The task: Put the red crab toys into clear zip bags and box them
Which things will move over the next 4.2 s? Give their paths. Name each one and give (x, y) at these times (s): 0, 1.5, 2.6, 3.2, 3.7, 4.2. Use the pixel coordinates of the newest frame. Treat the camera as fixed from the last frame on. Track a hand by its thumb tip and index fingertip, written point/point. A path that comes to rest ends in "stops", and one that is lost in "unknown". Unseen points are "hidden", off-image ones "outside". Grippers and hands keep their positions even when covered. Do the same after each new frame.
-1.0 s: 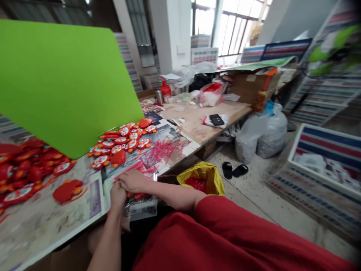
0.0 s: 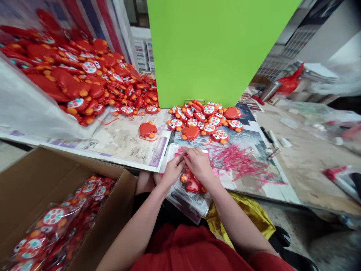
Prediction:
red crab toy in clear bag: (192, 181) (194, 174) (194, 173) (150, 156) hidden hidden
stack of clear zip bags: (188, 197) (188, 197) (188, 197) (188, 197) (190, 181) (189, 171)
left hand: (186, 161)/(188, 154) (185, 159)/(183, 158) (184, 158)/(181, 153) (142, 152)/(137, 148) (166, 202)/(178, 186) (189, 186)/(194, 175)
right hand: (186, 156)/(181, 149) (201, 162)/(202, 164) (207, 162)/(206, 156) (198, 168)/(197, 164) (198, 168)/(197, 164) (194, 155)/(191, 151)

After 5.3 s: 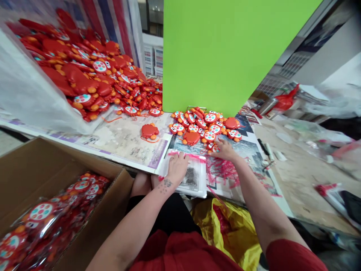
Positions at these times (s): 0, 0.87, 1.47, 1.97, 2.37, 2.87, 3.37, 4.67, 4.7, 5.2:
red crab toy: (214, 146) (206, 149) (238, 133) (227, 137) (203, 155) (191, 152) (190, 160) (188, 182) stops
thin pink seal strip: hidden hidden hidden hidden hidden hidden hidden (183, 157) (183, 157) (247, 181)
left hand: (188, 164)/(187, 160) (187, 161)/(188, 161) (187, 161)/(190, 157) (187, 160)/(190, 155) (188, 160)/(189, 152) (189, 161)/(188, 161) (188, 157)/(188, 159) (186, 164)/(191, 164) (187, 165)/(192, 164) (183, 162)/(185, 162)
right hand: (209, 153)/(214, 142) (207, 155)/(204, 149) (235, 138)/(241, 129) (230, 139)/(237, 134) (209, 153)/(208, 145) (190, 146)/(188, 143) (198, 157)/(195, 154) (191, 159)/(184, 147) (192, 159)/(185, 147) (249, 183)/(248, 181)

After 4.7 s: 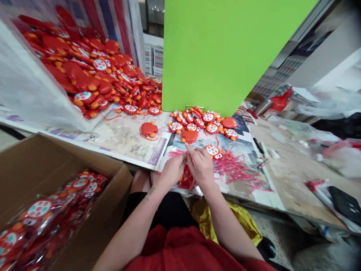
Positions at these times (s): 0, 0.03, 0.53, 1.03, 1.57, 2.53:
thin pink seal strip: (182, 153) (182, 153) (242, 177) hidden hidden hidden
left hand: (185, 160)/(190, 160) (186, 161)/(191, 160) (182, 159)/(184, 159) (183, 159)/(182, 161) (181, 163)/(183, 162) unknown
right hand: (190, 155)/(183, 144) (191, 155)/(184, 144) (244, 179)/(243, 177) unknown

